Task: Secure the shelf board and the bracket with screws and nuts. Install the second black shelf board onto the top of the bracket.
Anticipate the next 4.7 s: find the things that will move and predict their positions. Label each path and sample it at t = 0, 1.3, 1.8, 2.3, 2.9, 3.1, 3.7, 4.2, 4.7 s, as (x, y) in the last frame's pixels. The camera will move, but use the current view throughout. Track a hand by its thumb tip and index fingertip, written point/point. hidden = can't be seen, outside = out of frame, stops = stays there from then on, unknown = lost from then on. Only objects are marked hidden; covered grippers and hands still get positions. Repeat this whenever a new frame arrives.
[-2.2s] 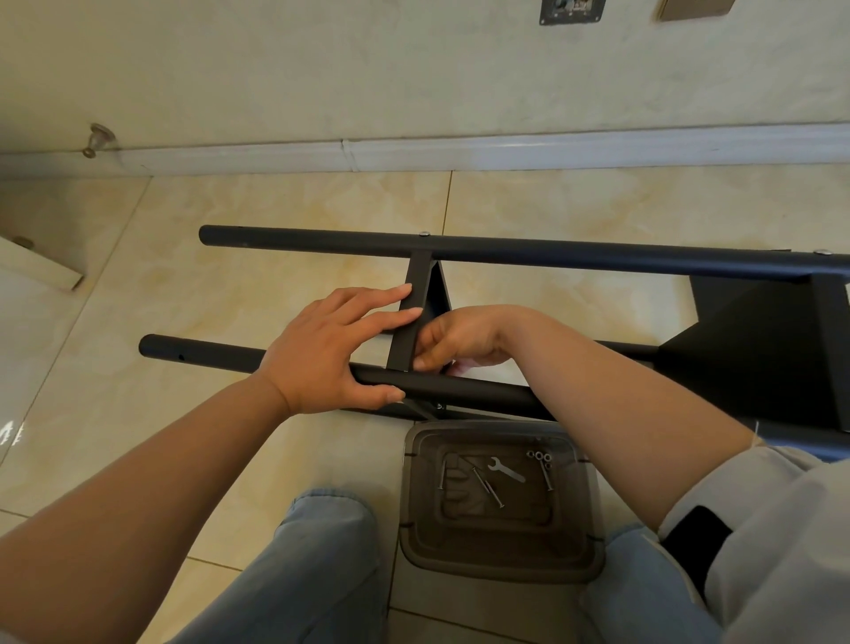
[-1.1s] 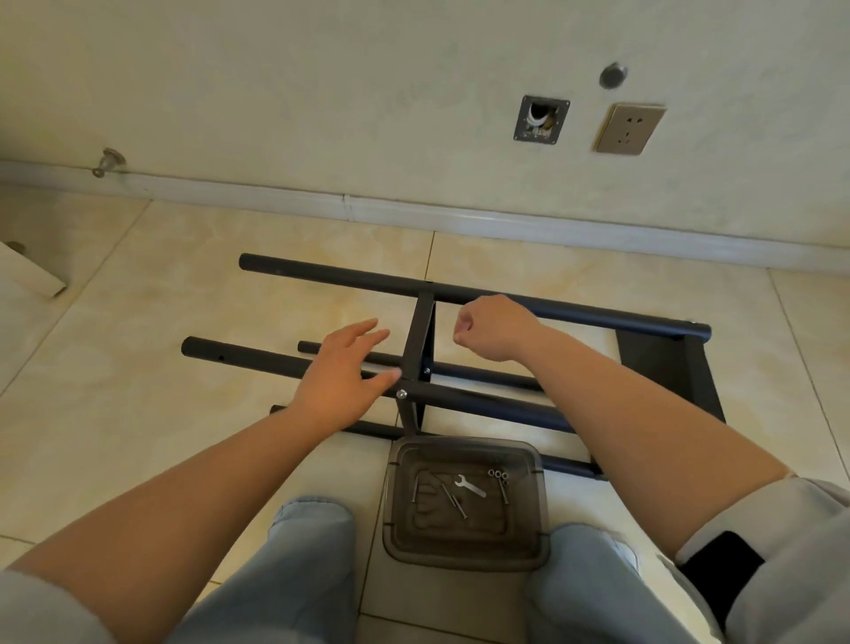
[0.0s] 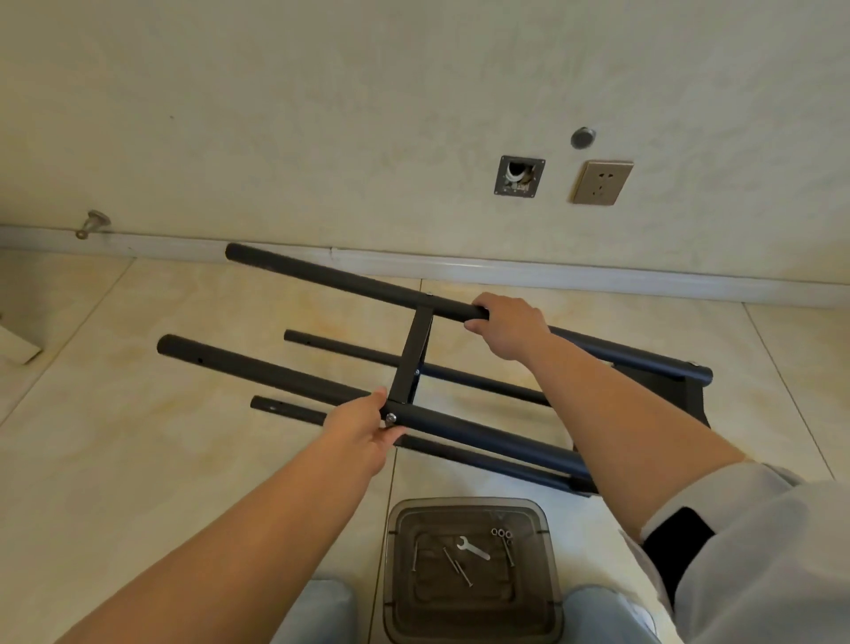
black shelf rack frame: (438, 372) (504, 265) (509, 284) (495, 308) (484, 327) (481, 333) stops
left hand: (393, 393)/(385, 401) (481, 316)/(467, 296) (474, 341)/(463, 317) (457, 379)/(439, 349) (446, 419)/(425, 386) (438, 427)/(417, 394) (516, 518)/(482, 486) (679, 485)/(656, 435) (698, 460)/(677, 427)
right hand: (467, 315)/(473, 312) (594, 288)/(595, 285) (582, 337)/(585, 331) (571, 383)/(574, 375) (564, 424)/(569, 408) (562, 436)/(566, 416) (568, 467)/(587, 439) (705, 464)/(691, 434) (738, 462)/(726, 453)

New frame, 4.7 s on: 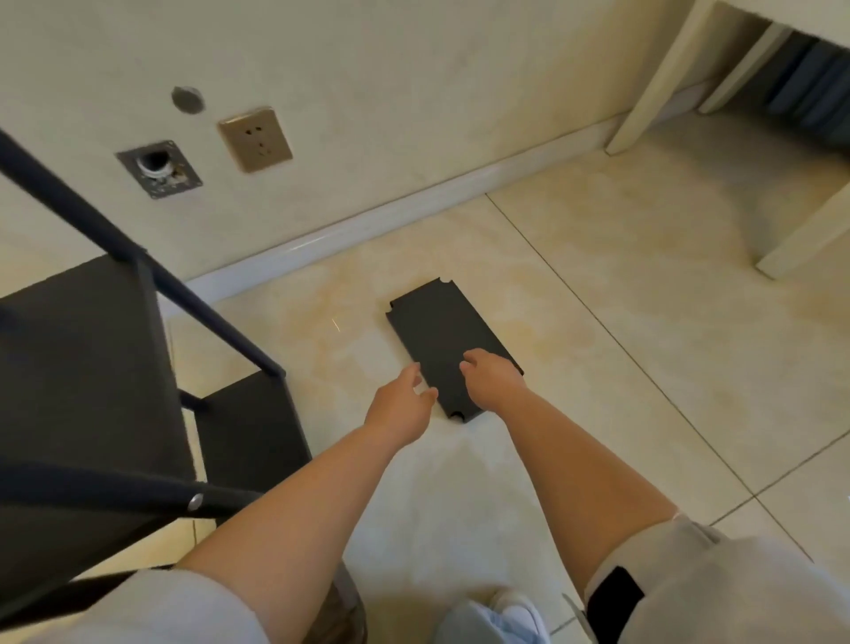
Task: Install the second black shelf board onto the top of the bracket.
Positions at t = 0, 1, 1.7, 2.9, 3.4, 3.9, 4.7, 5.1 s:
black shelf rack frame: (93, 392) (93, 392) (93, 392) (93, 392) (93, 392) (93, 392) (93, 392) (109, 417)
left hand: (430, 381)/(414, 356) (447, 401)/(435, 399) (410, 386)/(405, 362) unknown
right hand: (468, 361)/(468, 353) (513, 384)/(511, 382) (516, 382)/(512, 391) unknown

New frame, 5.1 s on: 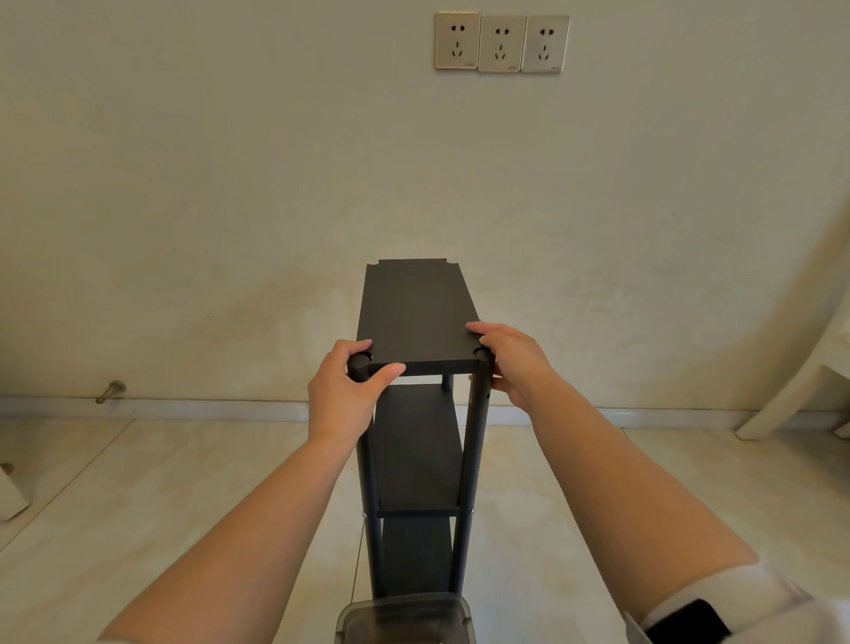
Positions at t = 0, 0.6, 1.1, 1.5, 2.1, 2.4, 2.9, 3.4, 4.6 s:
black shelf rack frame: (416, 454) (418, 455) (417, 455) (417, 449) (406, 465) (396, 441) (360, 448) (370, 448) (412, 460)
black notched shelf board: (418, 313) (421, 319) (419, 318) (422, 313) (400, 306) (385, 304) (348, 306) (348, 304) (396, 307)
left hand: (401, 362)/(372, 342) (380, 348)/(364, 339) (381, 346)/(366, 338) (380, 335)/(346, 316) (437, 378)/(410, 342) (374, 373)/(363, 337) (241, 359)/(249, 323) (351, 376)/(339, 310) (428, 400)/(421, 391)
right hand: (486, 340)/(464, 323) (485, 349)/(464, 332) (483, 352)/(465, 334) (480, 344)/(464, 326) (453, 347)/(428, 344) (454, 347)/(443, 338) (432, 359)/(442, 344) (435, 364)/(438, 355) (478, 354)/(484, 342)

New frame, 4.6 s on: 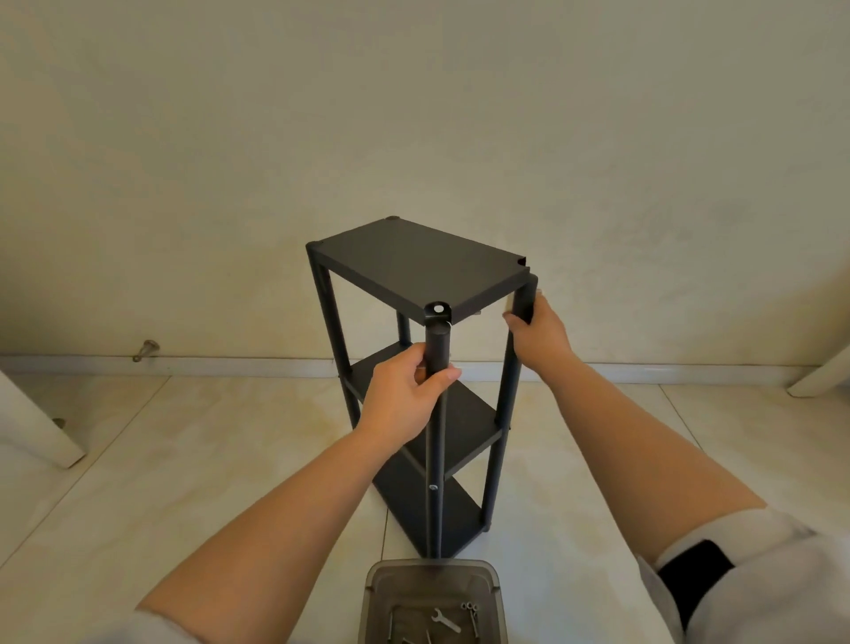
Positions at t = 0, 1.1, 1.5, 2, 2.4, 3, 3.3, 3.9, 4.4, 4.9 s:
black shelf rack frame: (438, 418) (439, 442) (440, 441) (445, 442) (449, 445) (445, 451) (443, 448) (448, 450) (474, 440) (533, 439)
black notched shelf board: (418, 262) (445, 276) (448, 284) (451, 288) (450, 289) (448, 291) (445, 293) (454, 297) (474, 290) (549, 321)
left hand: (456, 366)/(448, 355) (402, 366)/(393, 347) (411, 365)/(376, 332) (419, 360)/(393, 306) (420, 365)/(388, 307) (420, 375)/(386, 307) (419, 376)/(389, 316) (414, 385)/(406, 318) (429, 371)/(443, 314) (467, 337)/(446, 277)
right hand: (511, 313)/(518, 299) (442, 353)/(429, 305) (456, 375)/(442, 329) (464, 362)/(447, 313) (450, 364)/(434, 297) (428, 388)/(418, 307) (433, 362)/(421, 276) (391, 355)/(404, 339) (437, 345)/(445, 343) (632, 341)/(637, 341)

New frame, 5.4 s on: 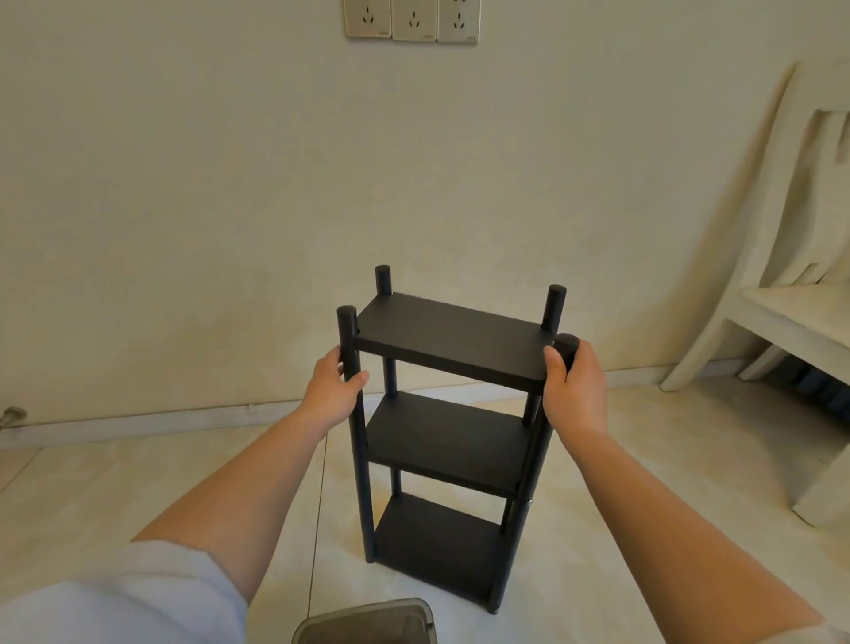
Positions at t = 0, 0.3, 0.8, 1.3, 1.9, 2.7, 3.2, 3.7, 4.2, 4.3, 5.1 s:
black shelf rack frame: (448, 442) (434, 448) (398, 466) (400, 462) (400, 460) (404, 460) (403, 460) (402, 461) (402, 460) stops
black notched shelf board: (454, 337) (440, 348) (401, 372) (403, 369) (404, 366) (407, 357) (407, 353) (406, 354) (406, 355) (405, 355) (399, 352)
left hand: (365, 368)/(350, 344) (341, 383)/(332, 372) (320, 409)/(302, 386) (315, 399)/(293, 386) (279, 349)/(298, 377) (274, 339)/(285, 375) (276, 338)/(281, 370) (268, 339)/(315, 366) (274, 337)/(288, 370) (272, 338)/(291, 373) (306, 385)/(287, 376)
right hand: (552, 344)/(555, 341) (548, 340)/(554, 342) (502, 367)/(516, 363) (490, 370)/(504, 380) (525, 331)/(504, 364) (527, 322)/(504, 349) (525, 320)/(506, 348) (524, 322)/(506, 347) (524, 323)/(505, 350) (524, 322)/(503, 349) (496, 353)/(498, 352)

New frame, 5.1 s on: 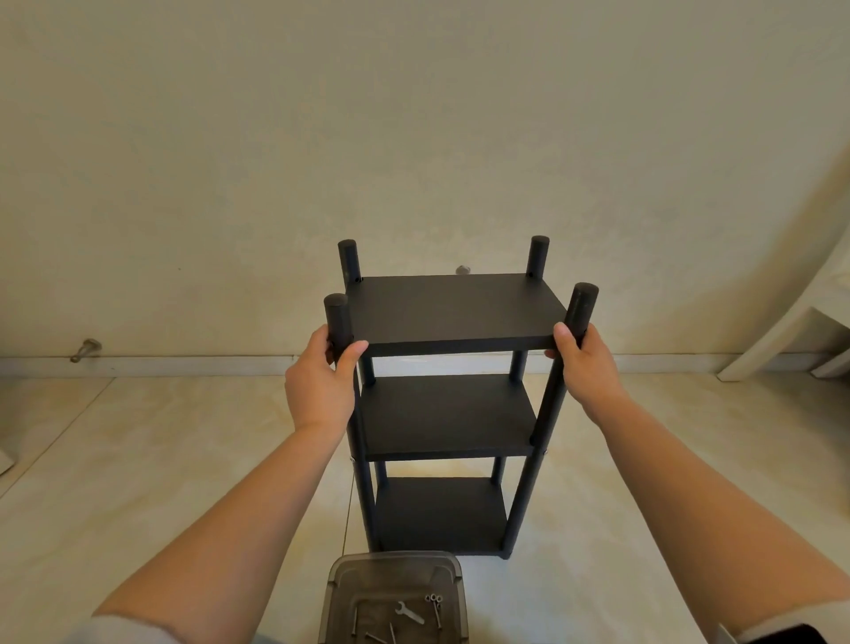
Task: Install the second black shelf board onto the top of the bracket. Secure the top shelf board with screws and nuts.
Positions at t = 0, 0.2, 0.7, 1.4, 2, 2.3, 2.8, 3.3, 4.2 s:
black shelf rack frame: (446, 416) (445, 404) (444, 381) (495, 421) (485, 456) stops
black notched shelf board: (454, 312) (437, 301) (388, 295) (394, 415) (386, 464) (386, 464) (383, 464) (386, 460) (387, 457)
left hand: (359, 337)/(340, 327) (343, 334)/(325, 324) (307, 357)/(299, 356) (392, 415)/(395, 384) (377, 477)/(379, 447) (376, 480)/(379, 444) (378, 480)/(385, 441) stops
right hand: (558, 321)/(558, 320) (539, 297)/(540, 298) (472, 275)/(476, 252) (404, 423)/(409, 384) (387, 482)/(394, 456) (386, 482)/(393, 462) (389, 484)/(388, 462) (430, 510)/(459, 487) (381, 526)/(394, 486)

